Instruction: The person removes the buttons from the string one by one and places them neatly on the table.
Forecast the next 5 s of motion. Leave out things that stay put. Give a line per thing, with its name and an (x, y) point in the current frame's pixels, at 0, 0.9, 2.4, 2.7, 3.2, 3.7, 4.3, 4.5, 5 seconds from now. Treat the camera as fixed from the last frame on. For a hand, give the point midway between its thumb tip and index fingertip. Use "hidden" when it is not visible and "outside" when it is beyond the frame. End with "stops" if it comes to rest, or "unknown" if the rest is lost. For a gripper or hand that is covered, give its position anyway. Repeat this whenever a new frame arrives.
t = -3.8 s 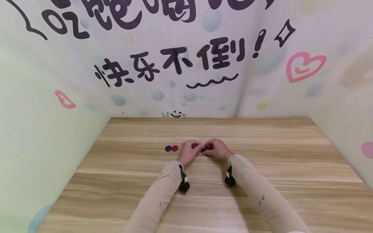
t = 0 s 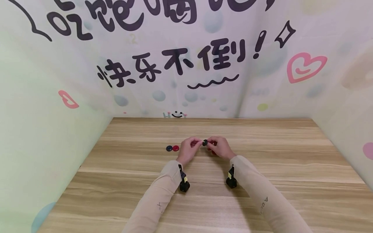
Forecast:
yellow string: (202, 141) (202, 145) (195, 142) (194, 144) (196, 149) stops
dark blue button: (205, 142) (204, 143) (179, 140) (174, 142) (167, 143) (161, 147) stops
left hand: (202, 142) (205, 143) (180, 141) (176, 143) (167, 143) (163, 147) (164, 147) (164, 148) (172, 141)

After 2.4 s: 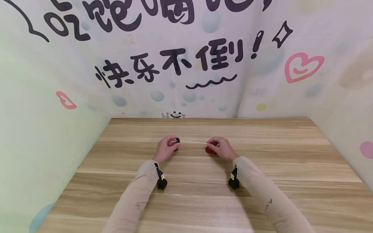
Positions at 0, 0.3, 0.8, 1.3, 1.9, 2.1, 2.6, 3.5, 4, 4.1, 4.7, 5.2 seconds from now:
yellow string: (194, 142) (192, 144) (194, 149) (194, 149) (194, 149) (194, 149) (194, 150) (204, 146) (204, 145) (204, 144) (204, 145) (204, 150)
dark blue button: (178, 140) (173, 142) (165, 143) (160, 147) stops
left hand: (179, 141) (175, 143) (166, 143) (162, 147) (163, 148) (163, 148) (170, 141) (203, 146) (203, 143) (203, 143) (203, 143) (204, 146)

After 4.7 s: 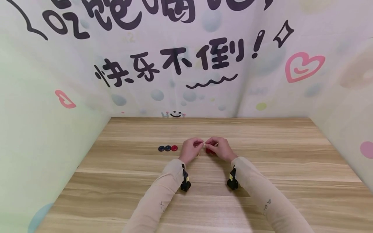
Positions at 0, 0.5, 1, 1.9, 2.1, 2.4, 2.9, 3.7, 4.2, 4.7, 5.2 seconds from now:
yellow string: (204, 144) (204, 150) (206, 147) (205, 147) (204, 146) (204, 146) (204, 147) (204, 146) (203, 152) (202, 157) (205, 147)
red button: (208, 151) (208, 151) (208, 151) (207, 150) (208, 149) (208, 148) (208, 147) (208, 146) (207, 146) (206, 147) (200, 145)

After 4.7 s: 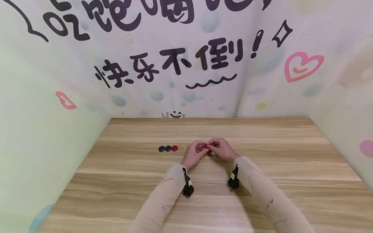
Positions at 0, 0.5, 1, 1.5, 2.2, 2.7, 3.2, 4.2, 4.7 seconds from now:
yellow string: (202, 157) (205, 146) (201, 145) (198, 144) (193, 145) (191, 146) (193, 149) stops
red button: (206, 146) (200, 144) (191, 141) (183, 141) (172, 143) (166, 143) (157, 145) (154, 149) (155, 149)
left hand: (206, 146) (201, 145) (192, 141) (184, 141) (173, 143) (168, 144) (159, 145) (155, 148) (156, 145)

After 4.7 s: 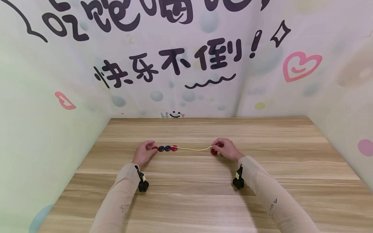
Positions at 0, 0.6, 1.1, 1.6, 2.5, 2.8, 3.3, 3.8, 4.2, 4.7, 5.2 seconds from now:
yellow string: (194, 150) (195, 150) (206, 149) (183, 149) (182, 151) (183, 151) (182, 150) (182, 150) (182, 150) (183, 151) (203, 147)
red button: (214, 152) (214, 152) (214, 152) (214, 152) (214, 152) (214, 152) (209, 149) (208, 149) (209, 148) (206, 147) (195, 147)
left hand: (155, 145) (181, 141) (204, 145) (209, 147) (207, 146) (208, 148) (207, 145) (206, 145) (205, 147) (208, 147) (196, 146)

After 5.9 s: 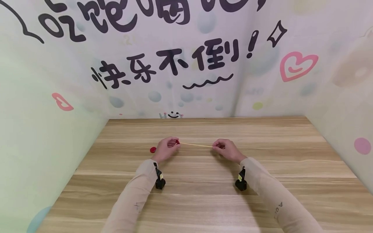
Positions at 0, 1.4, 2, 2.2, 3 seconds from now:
yellow string: (196, 145) (188, 150) (194, 154) (194, 154) (197, 152)
red button: (178, 142) (156, 151) (153, 149) (151, 148) (145, 151)
left hand: (179, 142) (158, 151) (155, 149) (153, 148) (147, 149)
right hand: (212, 148) (216, 151) (216, 152) (217, 152) (223, 151)

